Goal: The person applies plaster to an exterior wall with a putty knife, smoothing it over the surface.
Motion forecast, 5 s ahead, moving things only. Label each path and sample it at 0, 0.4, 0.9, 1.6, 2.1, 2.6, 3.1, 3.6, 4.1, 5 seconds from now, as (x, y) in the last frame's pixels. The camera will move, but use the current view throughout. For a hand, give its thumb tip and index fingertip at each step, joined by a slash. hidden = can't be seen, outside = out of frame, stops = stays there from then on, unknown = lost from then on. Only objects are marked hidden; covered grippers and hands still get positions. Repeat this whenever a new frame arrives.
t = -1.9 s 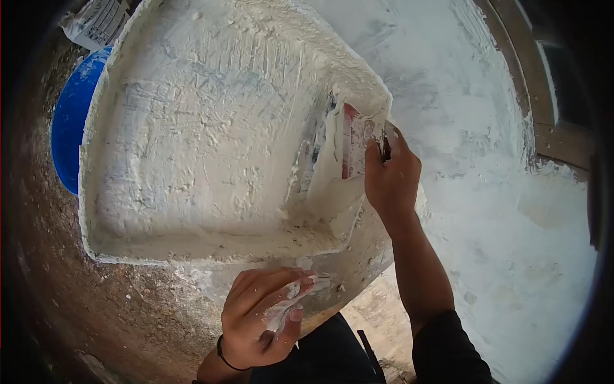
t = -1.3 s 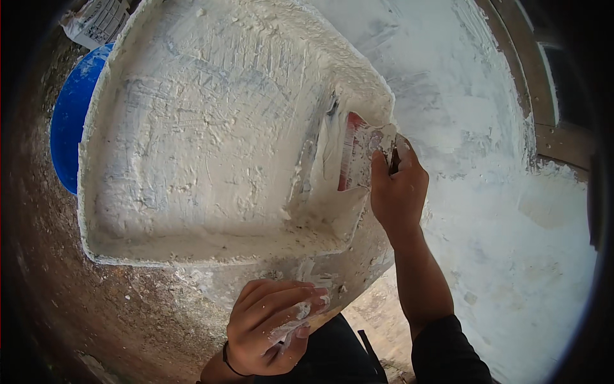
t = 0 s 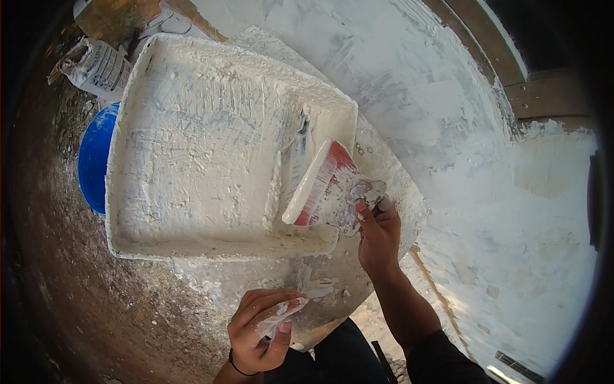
red putty knife: (333, 192) (350, 221) (371, 288) (454, 311) (455, 307) (445, 276) (448, 212) (435, 186) (439, 178) (451, 201)
left hand: (289, 318)/(298, 301) (308, 325)/(318, 308) (324, 368)/(326, 354) (444, 356)/(448, 347) (455, 351)/(457, 341) (421, 343)/(424, 334) (433, 285)/(437, 273) (449, 260)/(454, 248) (450, 231)/(452, 215) (444, 248)/(448, 234)
right hand: (359, 201)/(356, 200) (375, 239)/(375, 226) (389, 295)/(379, 276) (459, 321)/(457, 309) (461, 316)/(458, 303) (458, 284)/(450, 275) (454, 221)/(449, 220) (441, 200)/(439, 199) (447, 192)/(443, 188) (461, 217)/(459, 213)

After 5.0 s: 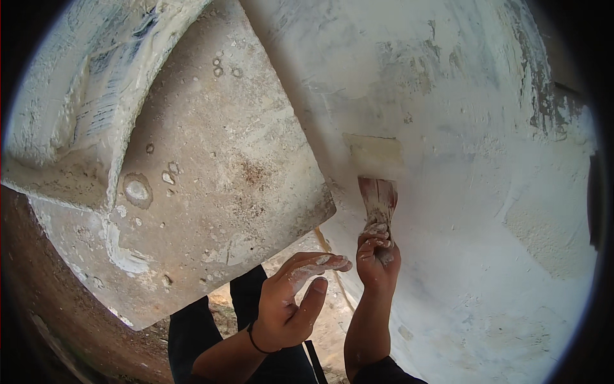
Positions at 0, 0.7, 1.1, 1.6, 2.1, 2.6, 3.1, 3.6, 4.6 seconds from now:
red putty knife: (378, 204) (318, 173) (331, 178) (373, 170) (388, 141) (398, 128) (354, 174) (391, 118) (415, 162)
left hand: (320, 280)/(334, 259) (296, 310)/(289, 291) (304, 304)/(293, 283) (312, 252)/(306, 230) (313, 212)/(309, 188) (299, 240)/(293, 219) (270, 243)/(258, 221) (264, 255)/(246, 235) (271, 277)/(251, 261)
right hand: (386, 232)/(385, 224) (365, 181)/(341, 166) (373, 197)/(362, 191) (383, 202)/(370, 188) (371, 188)/(364, 173) (385, 178)/(383, 164) (365, 212)/(369, 207) (358, 93)/(364, 82) (396, 212)/(395, 205)

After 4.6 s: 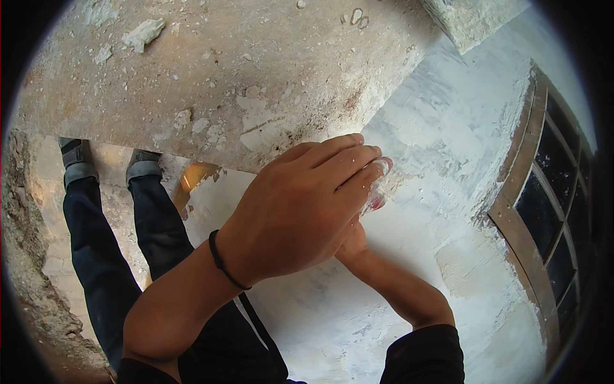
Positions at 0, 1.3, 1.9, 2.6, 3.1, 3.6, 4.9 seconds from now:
red putty knife: (375, 198) (398, 139) (371, 199) (388, 150) (398, 138) (433, 137) (478, 295)
left hand: (339, 197)/(380, 165) (336, 192)/(373, 172) (328, 196)/(368, 172) (317, 199)/(350, 179) (320, 198)/(351, 181) (334, 214)/(376, 196) unknown
right hand: (328, 221)/(331, 216) (411, 133)/(414, 133) (348, 222)/(349, 218) (400, 133)/(409, 133) (411, 121)/(421, 123) (458, 122)/(465, 140) (465, 305)/(473, 291)

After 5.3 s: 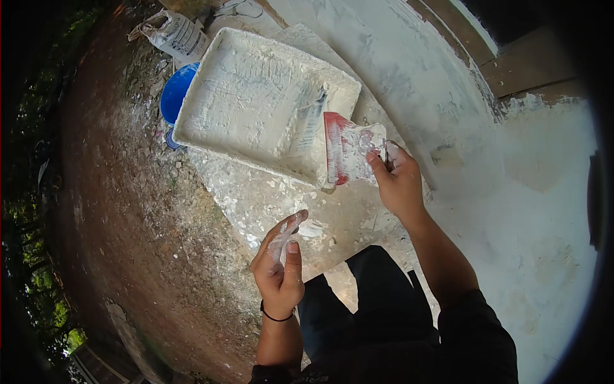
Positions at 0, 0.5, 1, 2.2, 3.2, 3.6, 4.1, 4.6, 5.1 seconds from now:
red putty knife: (353, 150) (308, 134) (322, 144) (427, 174) (454, 170) (453, 163) (459, 155) (455, 175) (458, 162)
left hand: (293, 243)/(297, 220) (273, 227)/(281, 215) (282, 222)/(291, 210) (335, 213)/(343, 195) (403, 255)/(400, 244) (410, 253)/(403, 238) (409, 254)/(403, 237) (413, 254)/(408, 238) (414, 247)/(408, 231)
right hand: (369, 157)/(370, 158) (317, 138)/(319, 141) (333, 153)/(333, 159) (441, 185)/(440, 176) (468, 193)/(456, 184) (464, 187)/(454, 178) (467, 182)/(465, 177) (464, 199)/(460, 194) (468, 188)/(462, 181)

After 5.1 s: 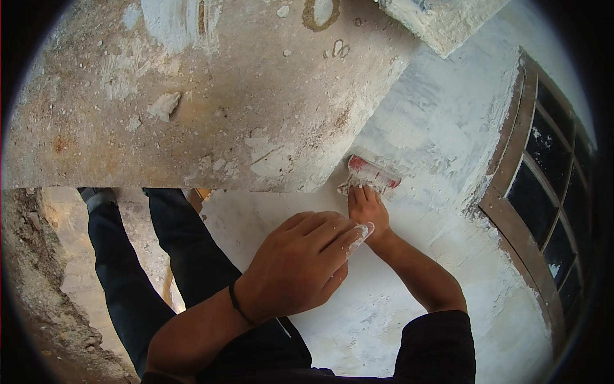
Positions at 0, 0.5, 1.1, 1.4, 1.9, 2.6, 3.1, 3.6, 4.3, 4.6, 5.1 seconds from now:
red putty knife: (369, 177) (388, 179) (377, 182) (370, 189) (376, 185) (382, 206) (400, 163) (381, 153) (392, 154) (382, 173) (365, 197)
left hand: (343, 256)/(365, 226) (374, 185)/(395, 161) (359, 165)/(375, 147) (343, 164)/(356, 148) (346, 200)/(351, 186) (325, 190)/(335, 172) stops
right hand: (352, 205)/(351, 194) (353, 204)/(352, 195) (354, 210)/(353, 200) (356, 220)/(354, 201) (360, 216)/(360, 205) (374, 239)/(371, 221) (412, 147)/(419, 148) (386, 137)/(392, 133) (408, 152)/(408, 149) (375, 198)/(373, 189) (355, 225)/(356, 218)

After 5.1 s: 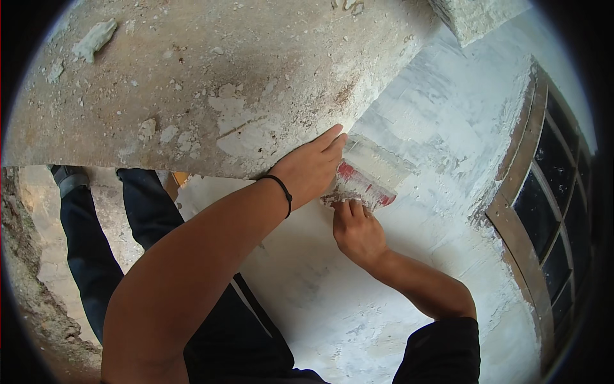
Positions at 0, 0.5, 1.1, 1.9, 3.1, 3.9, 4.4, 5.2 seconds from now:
red putty knife: (358, 189) (390, 160) (375, 141) (376, 148) (353, 214) (498, 61) (476, 38) (435, 14)
left hand: (316, 177)/(328, 158) (316, 175)/(328, 160) (315, 174)/(320, 162) (333, 170)/(336, 164) (234, 256)/(249, 242) unknown
right hand: (344, 220)/(345, 212) (405, 142)/(412, 148) (387, 123)/(397, 123) (388, 176)/(388, 166) (347, 248)/(347, 235) (509, 88)/(500, 83) (485, 52)/(482, 59) (452, 23)/(446, 34)

